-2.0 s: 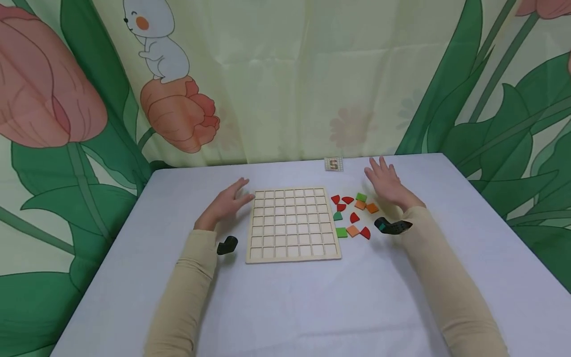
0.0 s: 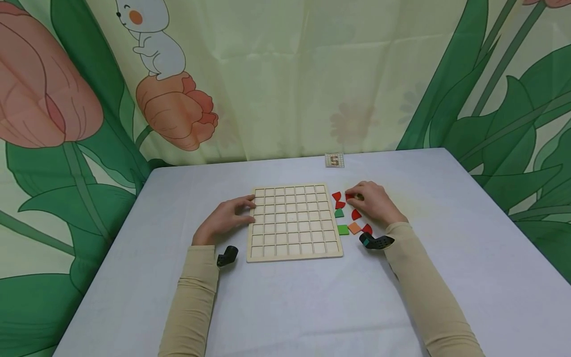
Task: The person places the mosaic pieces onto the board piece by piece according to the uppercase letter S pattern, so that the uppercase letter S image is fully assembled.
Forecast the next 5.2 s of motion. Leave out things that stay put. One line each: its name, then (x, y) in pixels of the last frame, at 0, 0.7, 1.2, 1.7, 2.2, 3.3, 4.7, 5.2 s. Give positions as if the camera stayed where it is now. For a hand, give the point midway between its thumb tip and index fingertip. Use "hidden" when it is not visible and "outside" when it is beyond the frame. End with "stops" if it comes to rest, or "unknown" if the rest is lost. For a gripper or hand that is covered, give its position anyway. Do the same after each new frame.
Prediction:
red quarter-circle tile: (350, 196) (330, 189) (309, 195) (301, 196) stops
right hand: (351, 197) (331, 193) (311, 197) (303, 197) stops

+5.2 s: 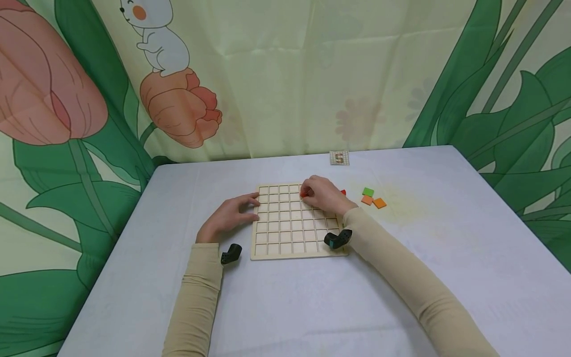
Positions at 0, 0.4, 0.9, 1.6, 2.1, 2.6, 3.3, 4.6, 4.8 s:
right hand: (306, 196) (307, 195) (307, 195) (305, 198) (305, 196) (305, 196) (358, 182) (382, 205) (382, 204)

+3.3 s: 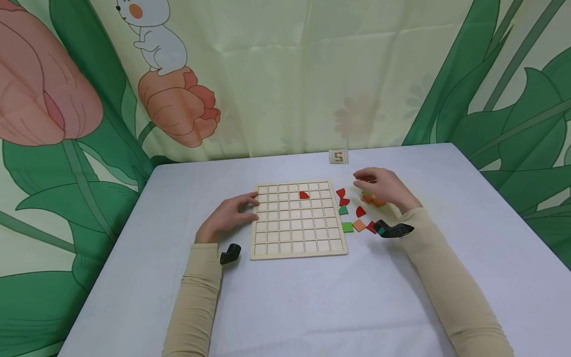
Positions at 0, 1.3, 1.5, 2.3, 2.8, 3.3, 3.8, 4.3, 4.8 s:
orange square tile: (378, 201) (379, 203) (380, 202) (380, 197) (367, 191) (331, 194) (304, 194) (297, 194) (293, 195)
right hand: (358, 180) (383, 204) (383, 203) (383, 197) (371, 192) (333, 196) (306, 194) (297, 195) (294, 195)

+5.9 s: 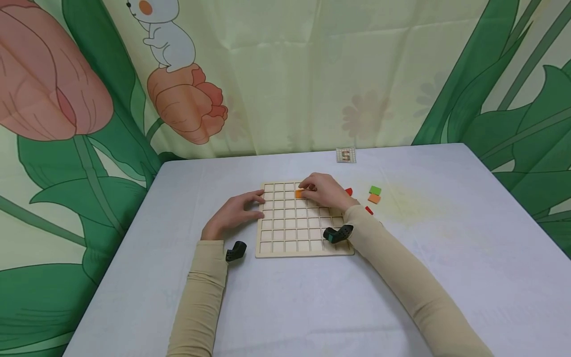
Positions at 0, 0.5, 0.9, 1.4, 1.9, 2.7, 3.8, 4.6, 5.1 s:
red quarter-circle tile: (349, 191) (349, 191) (349, 191) (348, 192) (346, 187) (346, 185) (339, 181) (293, 192) (289, 195)
right hand: (303, 191) (350, 180) (367, 183) (350, 190) (347, 188) (348, 185) (340, 182) (293, 194) (291, 195)

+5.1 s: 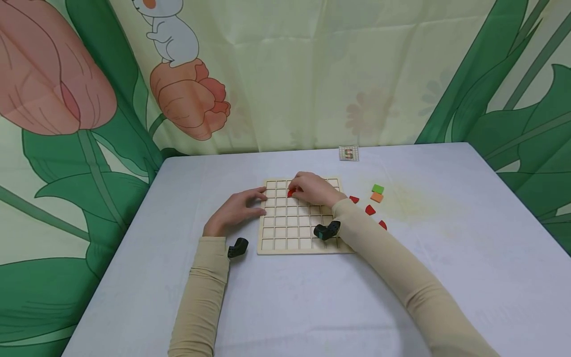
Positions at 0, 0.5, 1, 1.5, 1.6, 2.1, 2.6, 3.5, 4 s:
right hand: (293, 193) (294, 193) (294, 193) (326, 183) (346, 180) (382, 183) (385, 189) (383, 189) (381, 190)

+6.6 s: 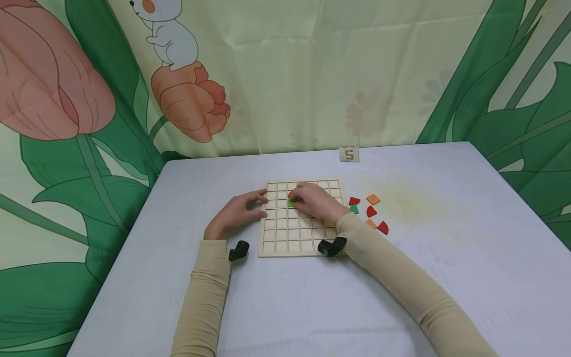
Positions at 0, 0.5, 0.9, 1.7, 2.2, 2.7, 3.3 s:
right hand: (294, 203) (325, 196) (376, 188) (368, 206) (365, 210) (363, 208) (355, 204)

